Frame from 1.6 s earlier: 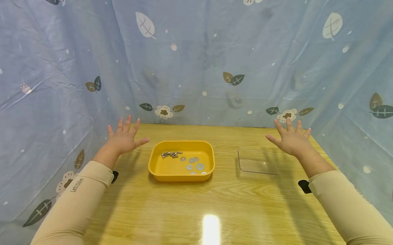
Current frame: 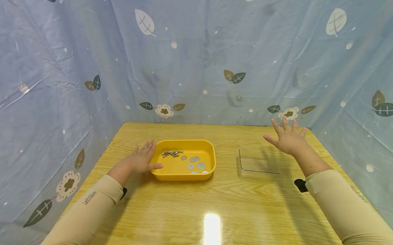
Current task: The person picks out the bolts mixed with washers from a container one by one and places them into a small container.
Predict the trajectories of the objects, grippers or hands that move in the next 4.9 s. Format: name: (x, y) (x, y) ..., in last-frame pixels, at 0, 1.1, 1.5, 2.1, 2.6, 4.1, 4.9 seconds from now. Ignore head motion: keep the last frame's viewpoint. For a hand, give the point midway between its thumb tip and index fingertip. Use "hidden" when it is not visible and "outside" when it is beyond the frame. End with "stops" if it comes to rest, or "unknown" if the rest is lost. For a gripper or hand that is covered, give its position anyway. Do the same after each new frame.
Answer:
right hand: (270, 128) (248, 115) (228, 109) (194, 117) (178, 128) (173, 153) (178, 155)

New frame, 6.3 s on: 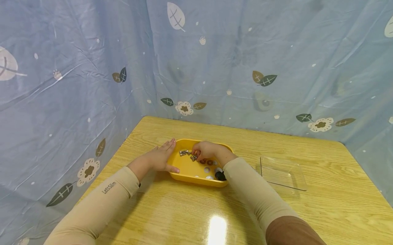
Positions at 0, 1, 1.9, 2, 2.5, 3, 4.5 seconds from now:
silver bolt: (196, 156) (198, 150) (227, 132) (234, 132) (269, 132) (283, 146) (291, 165)
right hand: (195, 158) (198, 152) (227, 134) (234, 133) (269, 134) (284, 147) (290, 166)

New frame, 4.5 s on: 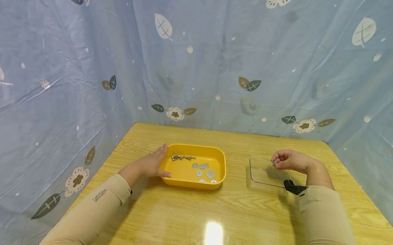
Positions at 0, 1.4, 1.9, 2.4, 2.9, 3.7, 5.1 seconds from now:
silver bolt: (274, 163) (266, 172) (268, 182) stops
right hand: (277, 165) (275, 165) (274, 163) (273, 150) (249, 139) (207, 140) (194, 165)

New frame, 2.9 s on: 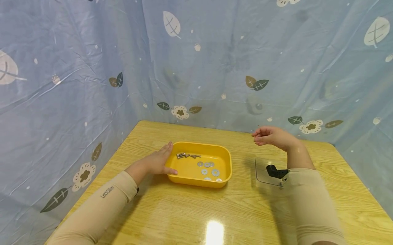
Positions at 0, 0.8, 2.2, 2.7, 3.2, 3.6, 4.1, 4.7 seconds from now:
silver bolt: (187, 156) (187, 156) (187, 156) (187, 156) (187, 156) (187, 156) (187, 156) (197, 159)
right hand: (256, 139) (213, 139) (200, 164) (197, 162) (196, 162) (195, 162) (197, 163) (199, 164)

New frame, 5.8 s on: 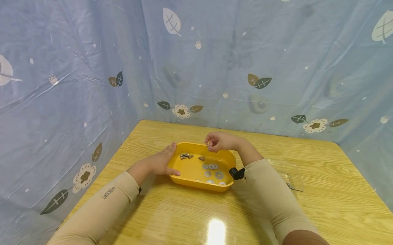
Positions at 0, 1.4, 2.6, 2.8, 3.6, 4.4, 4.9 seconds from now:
silver bolt: (208, 146) (262, 145) (271, 162) (271, 162) (261, 178) stops
right hand: (209, 148) (263, 146) (273, 163) (273, 164) (271, 158) (247, 139) (226, 138)

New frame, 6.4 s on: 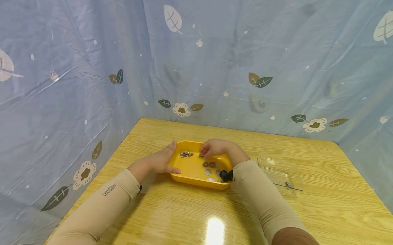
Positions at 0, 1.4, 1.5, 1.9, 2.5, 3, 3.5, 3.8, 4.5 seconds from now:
silver bolt: (201, 156) (207, 160) (207, 161) (205, 162) (203, 162) (203, 158) (211, 144) (224, 139) (270, 145)
right hand: (202, 156) (209, 161) (209, 161) (206, 165) (205, 165) (204, 160) (213, 148) (227, 143) (271, 147)

